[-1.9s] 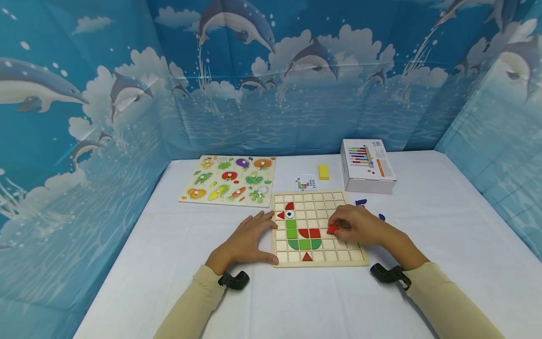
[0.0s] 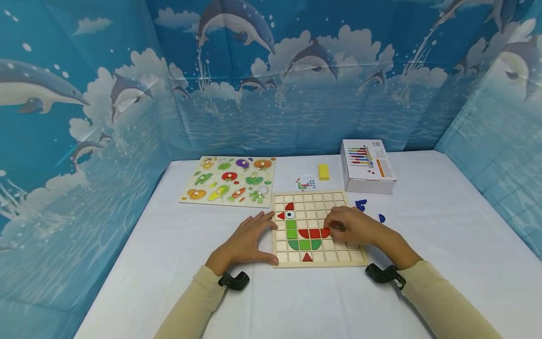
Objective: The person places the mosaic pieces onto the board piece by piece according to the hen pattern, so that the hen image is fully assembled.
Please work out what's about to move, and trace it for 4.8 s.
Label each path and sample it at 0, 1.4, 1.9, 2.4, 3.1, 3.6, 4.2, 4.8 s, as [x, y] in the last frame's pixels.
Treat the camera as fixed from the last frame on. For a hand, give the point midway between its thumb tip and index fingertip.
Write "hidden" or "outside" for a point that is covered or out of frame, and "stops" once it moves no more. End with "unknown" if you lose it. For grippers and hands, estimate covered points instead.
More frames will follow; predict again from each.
blue semicircle mosaic piece: [382, 218] [382, 218] [379, 217] [379, 217] [378, 218] [362, 214] [331, 219] [325, 222]
right hand: [336, 231] [389, 220] [387, 218] [387, 219] [387, 220] [372, 217] [339, 222] [333, 225]

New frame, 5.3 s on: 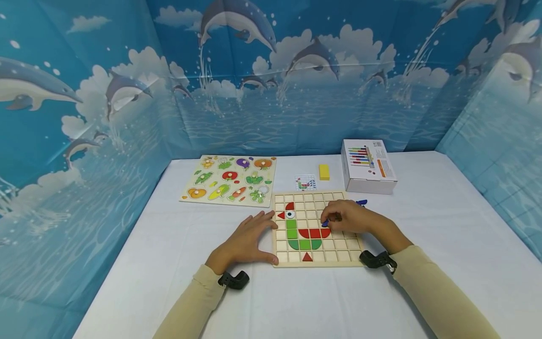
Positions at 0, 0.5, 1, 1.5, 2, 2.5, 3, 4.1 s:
right hand: [334, 225] [335, 225] [334, 225] [348, 210] [371, 202] stops

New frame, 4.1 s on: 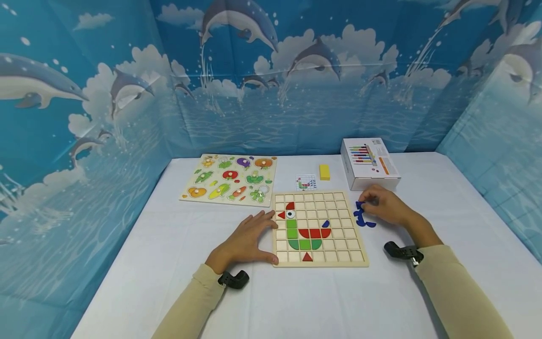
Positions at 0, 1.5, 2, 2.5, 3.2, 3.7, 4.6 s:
blue semicircle mosaic piece: [360, 203] [334, 213] stops
right hand: [369, 205] [343, 214] [342, 214] [343, 214] [351, 200] [370, 203] [370, 208]

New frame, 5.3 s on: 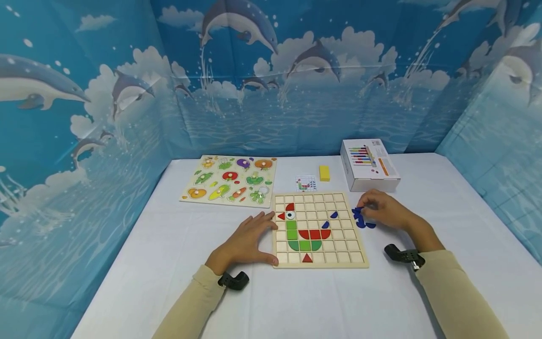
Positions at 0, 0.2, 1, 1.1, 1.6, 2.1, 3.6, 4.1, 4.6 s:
blue semicircle mosaic piece: [357, 210] [352, 212] [337, 223] stops
right hand: [369, 211] [363, 212] [346, 224] [345, 224] [345, 224] [346, 224] [359, 209] [367, 211] [366, 209]

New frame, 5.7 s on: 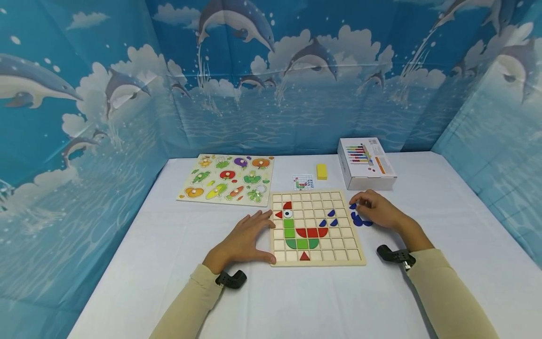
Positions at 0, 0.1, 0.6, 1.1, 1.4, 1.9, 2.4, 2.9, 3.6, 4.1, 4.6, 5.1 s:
blue semicircle mosaic piece: [353, 206] [353, 206] [353, 207] [355, 205] [349, 210] [337, 227] [336, 233] stops
right hand: [362, 206] [363, 207] [362, 207] [364, 206] [358, 209] [346, 227] [344, 234] [344, 234] [345, 234] [361, 217] [369, 218] [375, 219]

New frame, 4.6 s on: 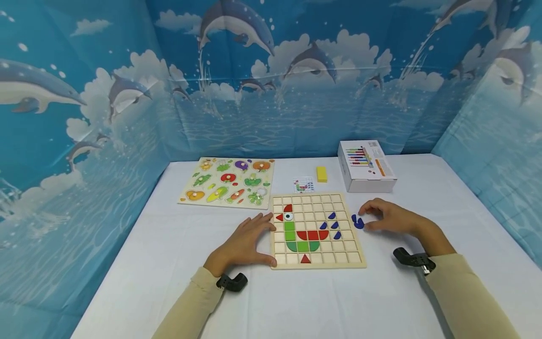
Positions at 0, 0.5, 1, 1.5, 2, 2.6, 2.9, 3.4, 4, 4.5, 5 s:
blue semicircle mosaic piece: hidden [367, 219] [367, 211] [366, 212] [364, 210] [364, 208] [365, 208] [363, 210] [347, 214] [342, 214] [341, 214]
right hand: [369, 220] [375, 221] [379, 211] [378, 214] [376, 213] [375, 212] [376, 212] [374, 213] [359, 217] [352, 216] [352, 218]

